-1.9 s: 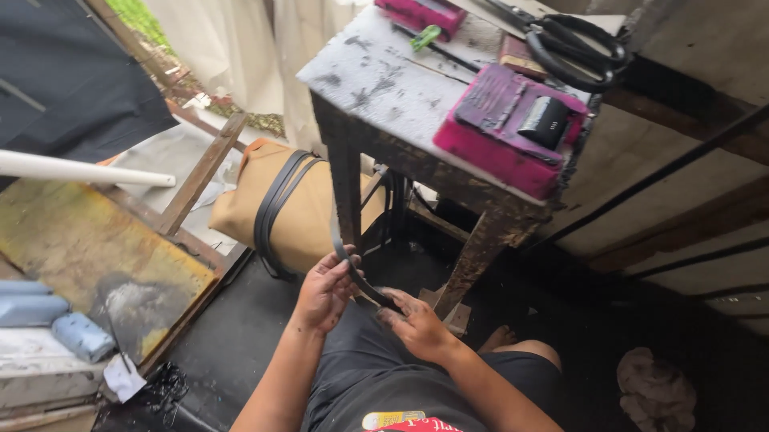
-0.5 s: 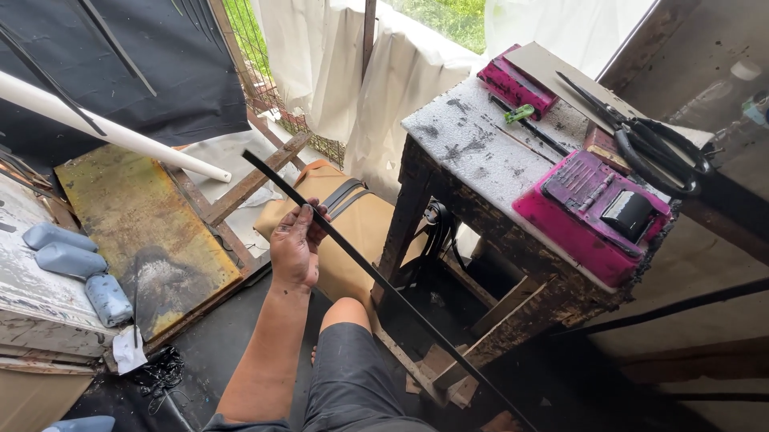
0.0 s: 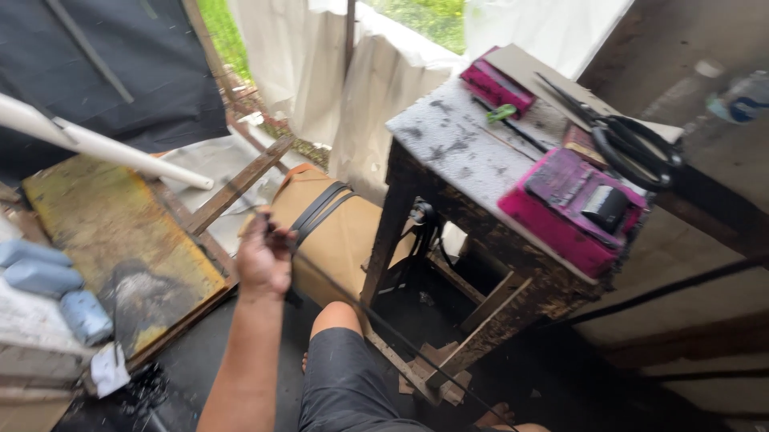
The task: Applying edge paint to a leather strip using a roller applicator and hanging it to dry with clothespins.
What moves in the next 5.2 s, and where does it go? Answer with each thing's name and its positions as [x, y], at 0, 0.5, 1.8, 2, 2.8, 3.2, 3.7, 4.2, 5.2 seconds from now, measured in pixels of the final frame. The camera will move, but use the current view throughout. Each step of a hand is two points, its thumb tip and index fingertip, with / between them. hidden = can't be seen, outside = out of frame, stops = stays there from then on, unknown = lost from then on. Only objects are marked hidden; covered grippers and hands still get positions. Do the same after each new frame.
long black leather strip: [373, 317] [468, 400] [604, 363] [592, 352] [446, 144] [448, 101] [501, 132] [441, 106] [477, 162]
large black scissors: [607, 132] [607, 132] [607, 132] [607, 132] [607, 132] [607, 132] [607, 132] [607, 132] [654, 129]
left hand: [260, 216]/[266, 216] [310, 321]/[303, 306] [526, 364]/[538, 349] [514, 357]/[530, 339] [374, 126]/[384, 111] [395, 88]/[403, 75] [493, 140]/[509, 117] [574, 164]/[597, 156] [482, 204]/[480, 142]

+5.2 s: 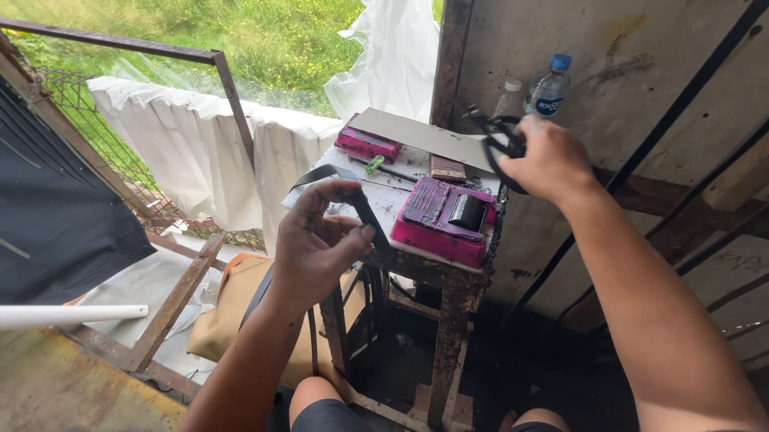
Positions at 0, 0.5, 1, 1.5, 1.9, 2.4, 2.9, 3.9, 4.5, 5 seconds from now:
long black leather strip: [358, 204] [351, 231] [369, 252] [378, 274] [377, 276] [383, 281] [376, 284] [374, 287] [382, 293] [366, 299]
large black scissors: [496, 134] [462, 343] [437, 364] [438, 366] [438, 366] [439, 364] [434, 367] [440, 384] [442, 380] [432, 392]
left hand: [373, 235]/[356, 188] [381, 286]/[348, 223] [402, 319]/[375, 258] [399, 320]/[369, 260] [399, 324]/[370, 264] [406, 331]/[377, 269] [387, 310]/[367, 266] [388, 318]/[359, 265] [394, 328]/[369, 270] [380, 329]/[342, 263]
right hand: [503, 160]/[514, 139] [466, 377]/[448, 366] [434, 396]/[425, 377] [432, 397]/[419, 371] [428, 397]/[420, 377] [435, 395]/[419, 374] [429, 404]/[415, 376] [432, 411]/[412, 377] [428, 405]/[419, 384] [416, 413]/[403, 388]

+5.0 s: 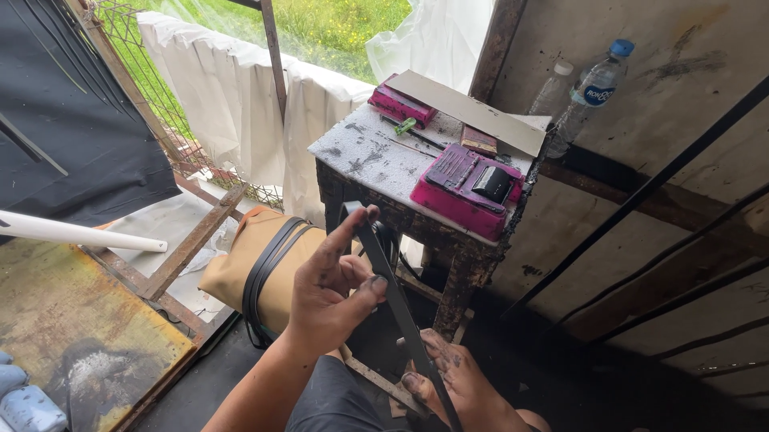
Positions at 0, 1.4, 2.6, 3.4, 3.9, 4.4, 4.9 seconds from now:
long black leather strip: [376, 253] [374, 260] [380, 258] [392, 270] [399, 272] [403, 279] [398, 268]
left hand: [385, 284]/[358, 214] [383, 291]/[361, 233] [385, 284]/[370, 233] [397, 302]/[388, 244] [401, 302]/[392, 243] [393, 284]/[397, 249] [399, 301]/[387, 237]
right hand: [406, 373]/[397, 349] [402, 375]/[399, 355] [402, 370]/[399, 358] [401, 361]/[405, 364] [407, 364]/[403, 365] [406, 368]/[404, 357] [407, 364]/[402, 351]

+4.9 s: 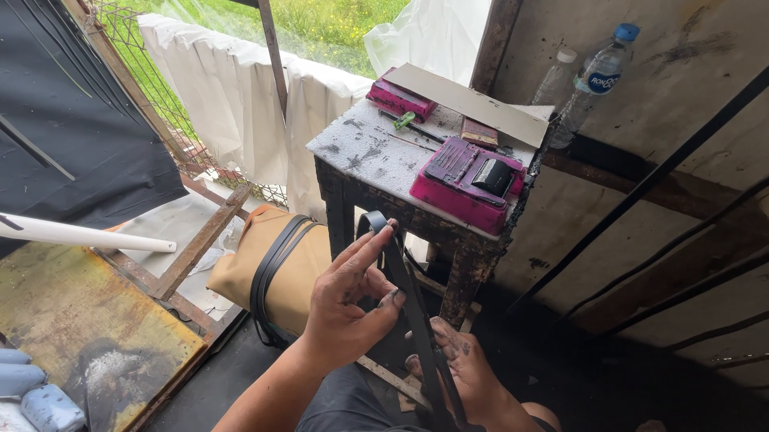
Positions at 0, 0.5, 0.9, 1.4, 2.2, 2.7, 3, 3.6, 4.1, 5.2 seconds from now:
long black leather strip: [398, 264] [396, 269] [391, 263] [398, 265] [409, 264] [410, 271] [406, 259] [411, 273] [411, 262] [409, 260]
left hand: [400, 297]/[386, 233] [387, 279]/[386, 240] [394, 295]/[377, 237] [401, 300]/[387, 243] [411, 297]/[400, 237] [401, 276]/[398, 243] [406, 288]/[395, 232] [402, 277]/[400, 245] [410, 290]/[400, 234] [408, 293]/[400, 232]
right hand: [410, 360]/[405, 347] [407, 360]/[411, 358] [406, 359]/[396, 343] [407, 356]/[410, 357] [414, 354]/[411, 341] [414, 354]/[418, 355] [414, 350]/[412, 340] [415, 356]/[418, 358] [413, 353]/[408, 333] [414, 350]/[414, 345]

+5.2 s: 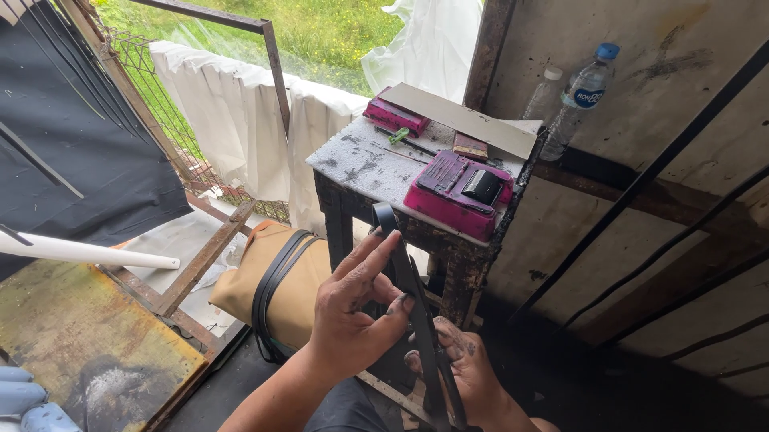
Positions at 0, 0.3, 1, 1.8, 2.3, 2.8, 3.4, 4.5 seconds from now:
left hand: [403, 298]/[394, 240] [403, 291]/[395, 246] [402, 298]/[390, 240] [402, 298]/[389, 240] [404, 299]/[394, 244] [398, 292]/[386, 239] [394, 283]/[390, 247] [395, 280]/[388, 245]
right hand: [410, 356]/[411, 351] [413, 358]/[418, 366] [409, 357]/[408, 351] [405, 359]/[397, 332] [408, 358]/[413, 361] [406, 358]/[408, 346] [416, 356]/[410, 362] [413, 358]/[411, 361]

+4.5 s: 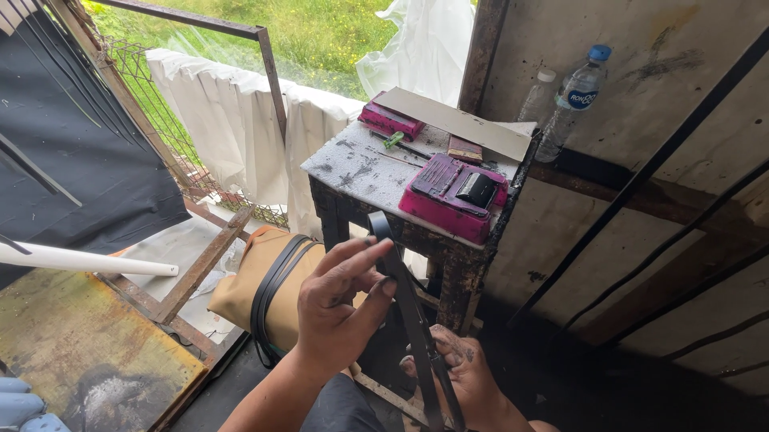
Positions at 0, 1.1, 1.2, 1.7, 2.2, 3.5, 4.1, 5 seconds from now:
long black leather strip: [399, 274] [394, 275] [393, 270] [403, 275] [389, 267] [392, 266] [398, 273] [413, 261]
left hand: [391, 284]/[384, 249] [387, 287]/[381, 248] [387, 295]/[379, 244] [395, 305]/[392, 254] [386, 286]/[375, 242] [389, 297]/[381, 242] [388, 278]/[386, 246] [409, 294]/[401, 239]

